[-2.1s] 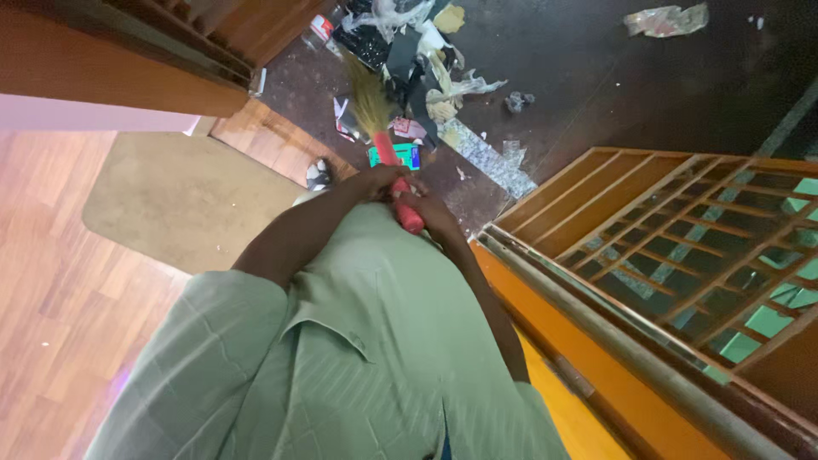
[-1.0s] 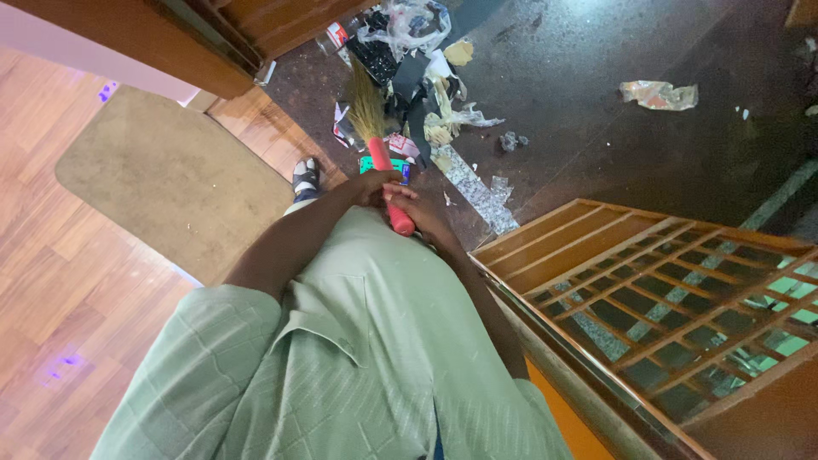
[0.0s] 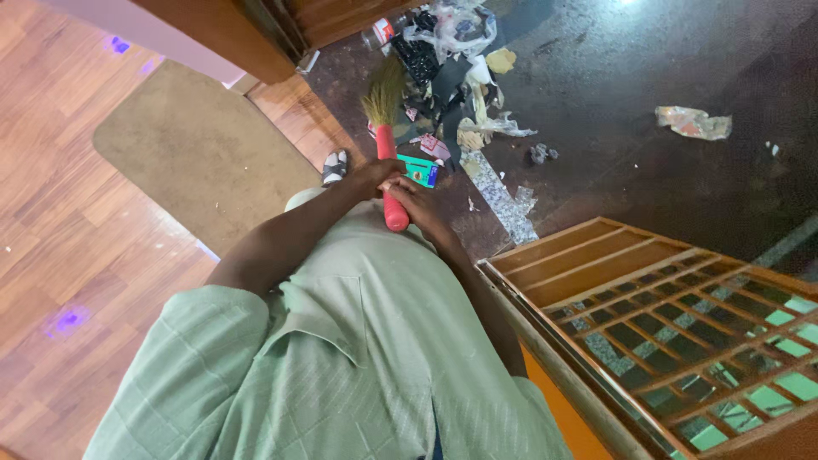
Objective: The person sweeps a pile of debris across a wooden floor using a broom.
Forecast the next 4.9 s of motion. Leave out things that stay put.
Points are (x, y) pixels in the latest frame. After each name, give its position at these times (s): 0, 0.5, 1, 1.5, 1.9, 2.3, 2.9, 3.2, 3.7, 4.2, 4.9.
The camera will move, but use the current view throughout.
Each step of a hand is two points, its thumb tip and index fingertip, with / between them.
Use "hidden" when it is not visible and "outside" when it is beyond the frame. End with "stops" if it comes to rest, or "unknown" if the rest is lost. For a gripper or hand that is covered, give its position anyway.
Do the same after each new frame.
grass broom with red handle: (385, 135) (340, 128) (304, 134) (347, 141) (363, 119) (318, 131) (378, 135) (381, 131) (350, 149) (363, 146) (359, 139)
left hand: (406, 168)/(405, 171) (363, 160)/(363, 168) (340, 160)/(341, 163) (375, 165)/(380, 169) (381, 161)/(378, 164) (349, 158)/(349, 162) (395, 175)/(391, 178) (392, 171)/(387, 177) (381, 172)/(382, 184) (391, 177)/(388, 187) (388, 170)/(387, 178)
right hand: (391, 187)/(383, 188) (349, 192)/(343, 193) (329, 191)/(321, 198) (371, 189)/(359, 187) (365, 195)/(361, 195) (343, 191)/(339, 197) (386, 195)/(378, 196) (378, 194)/(372, 195) (371, 202)/(361, 202) (385, 194)/(373, 197) (383, 186)/(372, 188)

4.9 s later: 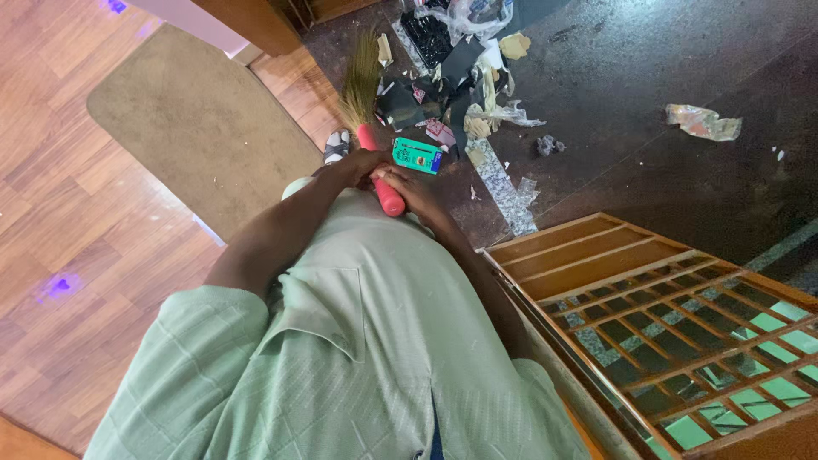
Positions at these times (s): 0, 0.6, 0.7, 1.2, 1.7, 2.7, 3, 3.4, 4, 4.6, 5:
grass broom with red handle: (364, 125) (376, 126) (377, 126) (381, 130) (379, 129) (370, 126) (364, 127) stops
left hand: (392, 158)/(391, 166) (404, 158)/(398, 166) (407, 159)/(402, 167) (411, 161)/(408, 169) (410, 162)/(403, 169) (398, 159)/(393, 167) (391, 161)/(388, 169) stops
right hand: (388, 176)/(376, 177) (405, 173)/(393, 176) (408, 175)/(395, 176) (413, 180)/(402, 179) (410, 177)/(398, 177) (395, 176)/(384, 175) (388, 177)/(376, 177) (386, 178)/(374, 176) (383, 181)/(372, 179) stops

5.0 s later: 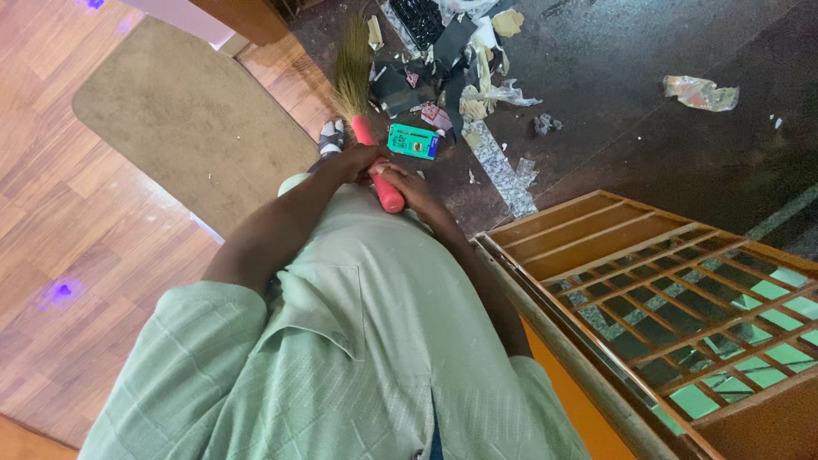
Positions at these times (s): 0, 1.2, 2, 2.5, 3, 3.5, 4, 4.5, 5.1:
grass broom with red handle: (359, 119) (421, 104) (386, 125) (424, 106) (388, 118) (390, 128) (387, 128) (420, 135) (443, 122)
left hand: (390, 153)/(384, 161) (424, 149)/(427, 157) (413, 160)/(406, 168) (429, 153)/(426, 158) (412, 154)/(409, 161) (413, 163)/(409, 171) (412, 165)/(407, 172) (438, 177)/(436, 184) (446, 164)/(441, 167)
right hand: (385, 171)/(372, 172) (401, 184)/(399, 180) (414, 177)/(405, 176) (416, 181)/(412, 179) (409, 181)/(400, 185) (416, 186)/(404, 186) (415, 187)/(403, 186) (446, 195)/(434, 192) (441, 187)/(431, 185)

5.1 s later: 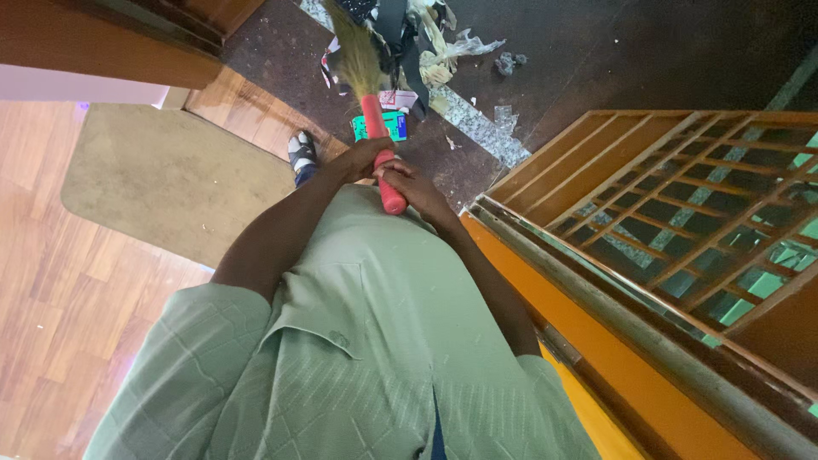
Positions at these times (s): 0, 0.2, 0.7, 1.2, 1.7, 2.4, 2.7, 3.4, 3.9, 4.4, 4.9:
grass broom with red handle: (371, 105) (368, 105) (344, 110) (344, 116) (364, 117) (372, 96) (337, 93) (312, 131) (395, 103) (372, 93) (355, 124)
pile of paper and plastic debris: (401, 43) (401, 43) (401, 43) (401, 43) (401, 43) (401, 43) (401, 43) (401, 43) (440, 47) (437, 47) (463, 50)
left hand: (394, 145)/(393, 149) (387, 143)/(389, 148) (371, 144)/(372, 149) (375, 150)/(374, 155) (380, 146)/(384, 153) (355, 144)/(362, 148) (346, 145)/(354, 153) (353, 167)/(351, 176) (408, 150)/(402, 158) (391, 136)/(389, 138) (384, 163)/(383, 169)
right hand: (383, 173)/(376, 174) (378, 171)/(370, 172) (357, 173)/(354, 173) (363, 177)/(357, 178) (363, 182)/(357, 182) (318, 191)/(309, 181) (309, 185)/(305, 183) (347, 182)/(343, 173) (386, 174)/(403, 160) (376, 173)/(382, 149) (374, 182)/(366, 186)

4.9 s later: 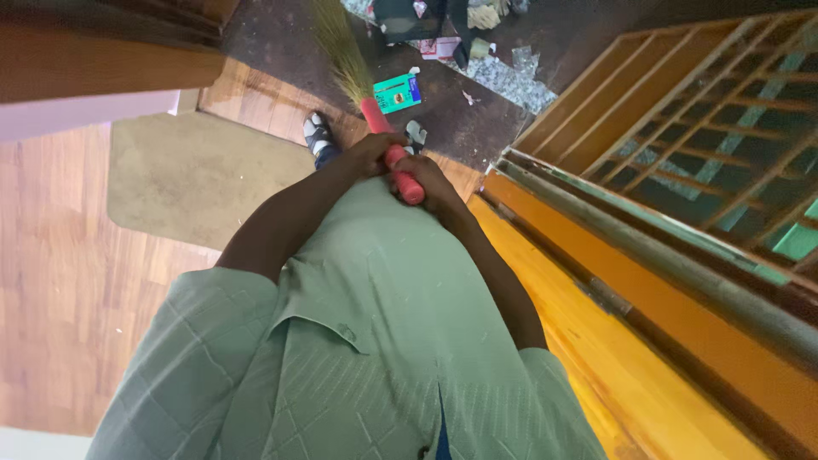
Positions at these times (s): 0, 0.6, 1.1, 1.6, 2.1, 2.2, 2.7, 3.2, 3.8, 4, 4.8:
grass broom with red handle: (368, 103) (394, 94) (393, 95) (400, 94) (389, 94) (389, 92) (401, 92) (402, 96) (425, 72) (388, 95) (402, 98)
left hand: (403, 138)/(402, 144) (416, 128)/(414, 133) (416, 120)/(417, 124) (424, 123)/(422, 128) (409, 130)/(409, 136) (408, 129)/(406, 136) (417, 125)/(415, 130) (422, 126)/(425, 131) (429, 118)/(430, 120) (411, 125)/(415, 130) (397, 132)/(401, 138)
right hand: (397, 164)/(389, 168) (415, 159)/(410, 162) (416, 154)/(408, 144) (426, 151)/(420, 152) (409, 157)/(404, 158) (408, 156)/(402, 159) (421, 152)/(414, 155) (424, 164)/(417, 151) (421, 169)/(432, 125) (414, 171)/(406, 145) (407, 185)/(415, 133)

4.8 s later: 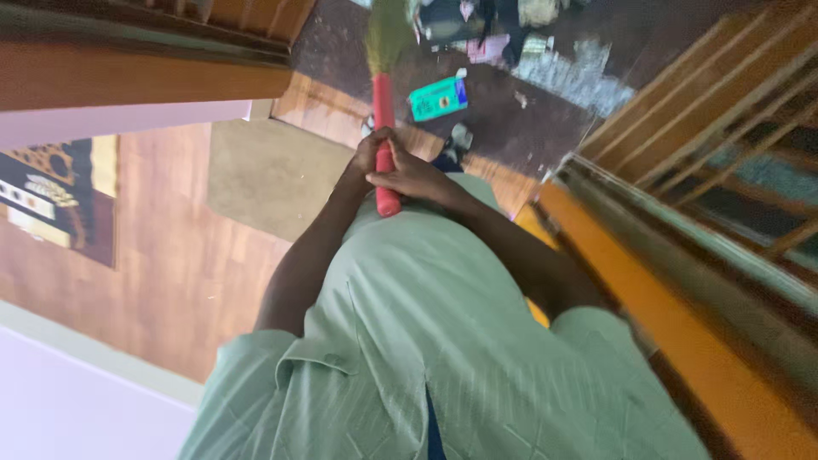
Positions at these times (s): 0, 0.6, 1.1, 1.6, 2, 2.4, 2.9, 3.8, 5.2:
grass broom with red handle: (382, 96) (374, 145) (376, 185) (461, 149) (495, 115) (452, 177) (462, 139) (415, 145) outside
pile of paper and plastic debris: (483, 22) (483, 22) (483, 22) (483, 22) (521, 29) (501, 45) (501, 45) (501, 45) outside
green packet: (438, 98) (438, 98) (438, 98) (438, 98) (534, 54) stops
left hand: (391, 131)/(397, 137) (387, 167)/(392, 175) (411, 200)/(414, 204) (493, 165)/(495, 175) (515, 143)/(521, 149) (503, 195)/(502, 200) (492, 175)/(498, 170) (450, 170)/(452, 179) (480, 30)/(481, 51)
right hand: (368, 179)/(389, 129) (369, 206)/(389, 178) (416, 241)/(418, 226) (482, 188)/(478, 188) (484, 192)/(486, 168) (485, 229)/(482, 221) (473, 223)/(476, 189) (435, 217)/(435, 199) (445, 63)/(482, 45)

